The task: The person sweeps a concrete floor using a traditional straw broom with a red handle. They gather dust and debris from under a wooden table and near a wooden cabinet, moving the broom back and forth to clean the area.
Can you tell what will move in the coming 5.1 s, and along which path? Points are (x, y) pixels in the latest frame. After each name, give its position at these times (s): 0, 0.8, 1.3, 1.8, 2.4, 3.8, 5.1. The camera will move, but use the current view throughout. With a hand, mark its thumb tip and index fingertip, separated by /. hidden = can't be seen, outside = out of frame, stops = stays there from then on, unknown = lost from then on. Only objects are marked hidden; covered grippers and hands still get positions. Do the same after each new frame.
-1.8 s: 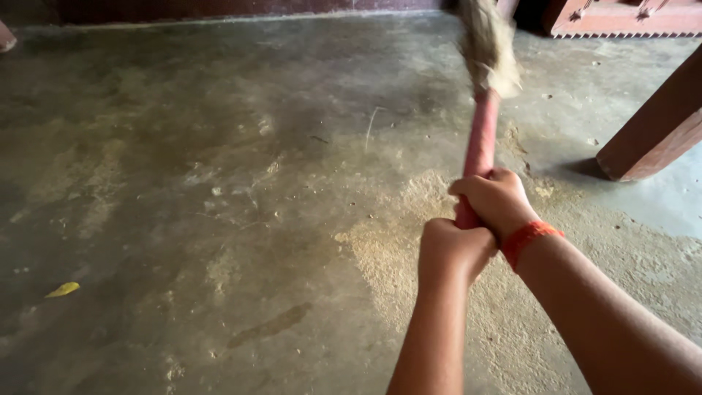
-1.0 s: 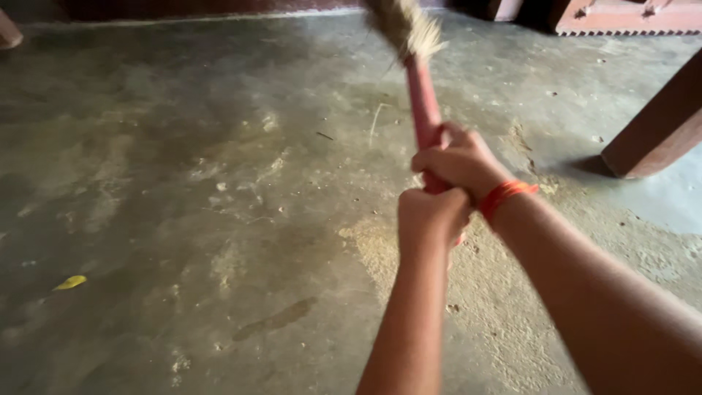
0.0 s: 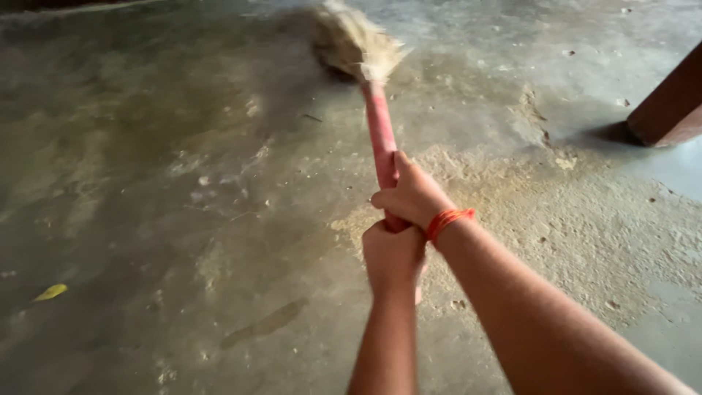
straw broom with red handle: (377, 106) (490, 116) (363, 102) (458, 103) (434, 123) (361, 167) (244, 248)
left hand: (424, 220)/(422, 231) (468, 221)/(458, 227) (417, 226)/(407, 234) (481, 212)/(470, 221) (453, 245)/(456, 246) (411, 318)/(421, 376) outside
right hand: (377, 200)/(388, 166) (446, 187)/(452, 187) (371, 195)/(387, 155) (437, 174)/(445, 175) (422, 203)/(434, 190) (365, 293)/(372, 276) (261, 369)/(275, 354)

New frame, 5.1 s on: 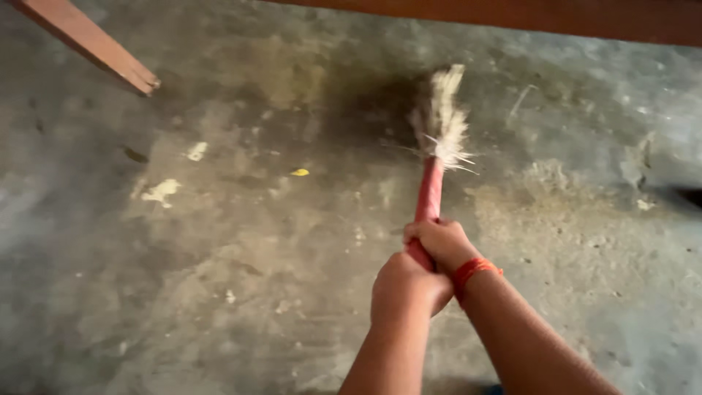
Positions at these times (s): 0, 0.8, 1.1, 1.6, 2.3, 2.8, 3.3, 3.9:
straw broom with red handle: (432, 172) (542, 176) (595, 235) (474, 188) (508, 199) (351, 166) (480, 191) outside
left hand: (441, 277)/(429, 281) (512, 291)/(503, 281) (572, 326)/(559, 316) (471, 294)/(458, 295) (476, 280)/(464, 282) (363, 273)/(358, 268) (431, 289)/(428, 284) outside
right hand: (408, 233)/(411, 232) (498, 228)/(499, 231) (548, 273)/(549, 285) (441, 244)/(443, 245) (482, 239)/(484, 247) (344, 221)/(349, 223) (438, 229)/(444, 234) (635, 345)/(639, 349)

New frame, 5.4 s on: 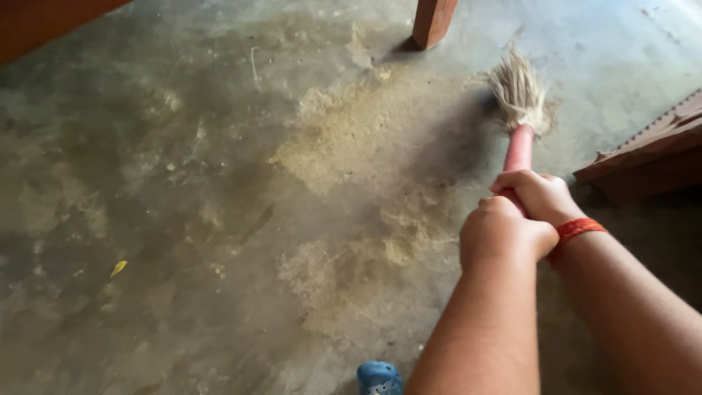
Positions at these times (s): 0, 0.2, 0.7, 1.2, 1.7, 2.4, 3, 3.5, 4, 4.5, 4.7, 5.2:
straw broom with red handle: (521, 138) (482, 158) (328, 149) (329, 167) (157, 214) (104, 262) (110, 258) (144, 204) (180, 211) (31, 288) outside outside
left hand: (540, 231)/(521, 225) (496, 240)/(480, 238) (362, 269)/(350, 249) (357, 274)/(352, 263) (234, 310)/(225, 297) (166, 359)/(167, 358) (155, 349)/(164, 325) (220, 293)/(220, 271) (248, 304)/(235, 287) (85, 394)/(85, 373) outside/(23, 383) outside
right hand: (498, 183)/(500, 189) (455, 201)/(458, 206) (334, 214)/(341, 206) (335, 223)/(347, 221) (210, 267)/(219, 255) (156, 311)/(174, 297) (160, 278)/(178, 277) (194, 238)/(204, 239) (217, 266)/(230, 270) (82, 350)/(102, 341) (20, 355)/(39, 348) outside/(4, 297)

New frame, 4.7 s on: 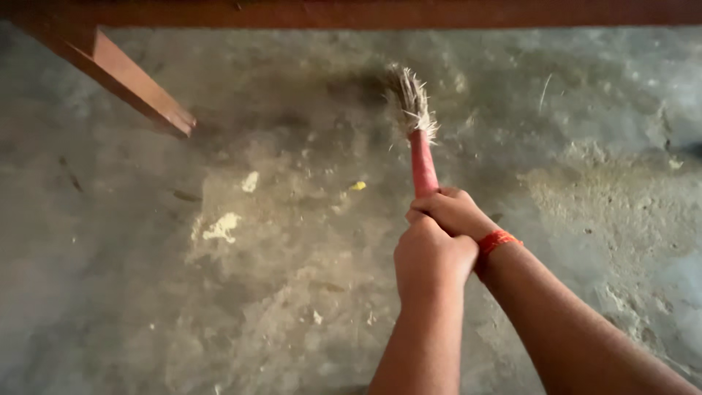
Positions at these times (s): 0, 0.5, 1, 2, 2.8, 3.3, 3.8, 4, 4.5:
straw broom with red handle: (420, 144) (453, 95) (548, 111) (430, 106) (433, 122) (464, 99) (472, 122) (455, 125) (383, 111)
left hand: (457, 245)/(422, 227) (466, 193)/(438, 177) (558, 201)/(527, 182) (463, 198)/(450, 190) (439, 204)/(429, 201) (489, 169)/(478, 172) (489, 175)/(479, 182) (468, 200)/(461, 198) (423, 190)/(407, 181)
right hand: (411, 204)/(411, 207) (434, 154)/(432, 161) (521, 161)/(518, 168) (421, 166)/(423, 166) (408, 175)/(411, 174) (455, 144)/(457, 146) (467, 161)/(464, 171) (441, 175)/(440, 179) (388, 169)/(389, 161)

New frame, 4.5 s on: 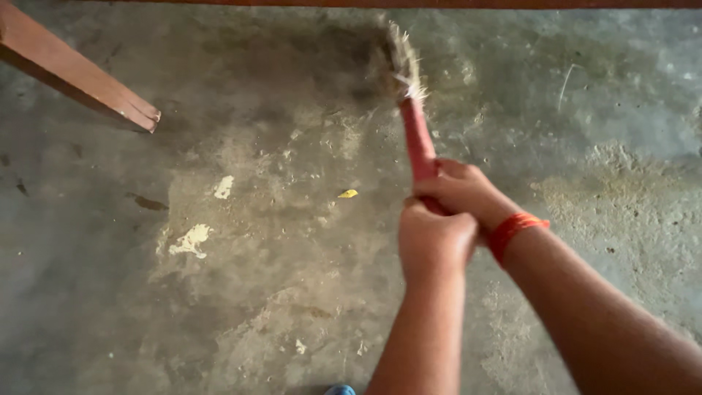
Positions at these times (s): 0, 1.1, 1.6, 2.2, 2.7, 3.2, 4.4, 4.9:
straw broom with red handle: (412, 113) (382, 114) (429, 143) (317, 137) (559, 196) outside outside outside
left hand: (461, 219)/(438, 204) (427, 209)/(409, 194) (454, 238)/(442, 227) (351, 239)/(342, 217) (551, 289)/(534, 271) outside/(675, 371) outside outside
right hand: (414, 186)/(415, 174) (391, 172)/(391, 182) (425, 195)/(424, 204) (318, 197)/(322, 200) (521, 235)/(514, 245) (660, 323)/(642, 328) outside outside

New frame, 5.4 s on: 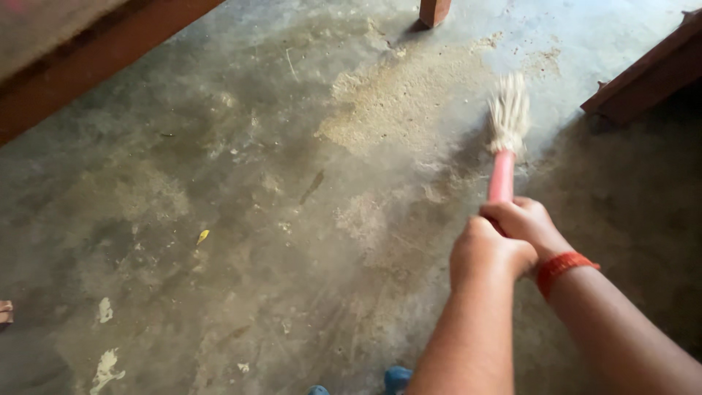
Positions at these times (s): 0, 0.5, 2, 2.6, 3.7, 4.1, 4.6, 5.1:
straw broom with red handle: (503, 162) (397, 186) (170, 206) (181, 193) (191, 150) (188, 130) (183, 129) (194, 138)
left hand: (519, 249)/(497, 235) (388, 258)/(376, 255) (203, 286)/(209, 263) (192, 257)/(204, 245) (204, 194)/(215, 189) (205, 207)/(218, 199) (198, 199)/(200, 198) (211, 224)/(216, 230)
right hand: (484, 207)/(483, 213) (368, 230)/(373, 239) (202, 249)/(209, 254) (198, 223)/(207, 231) (208, 177)/(214, 185) (211, 188)/(221, 184) (199, 177)/(208, 184) (206, 192)/(217, 191)

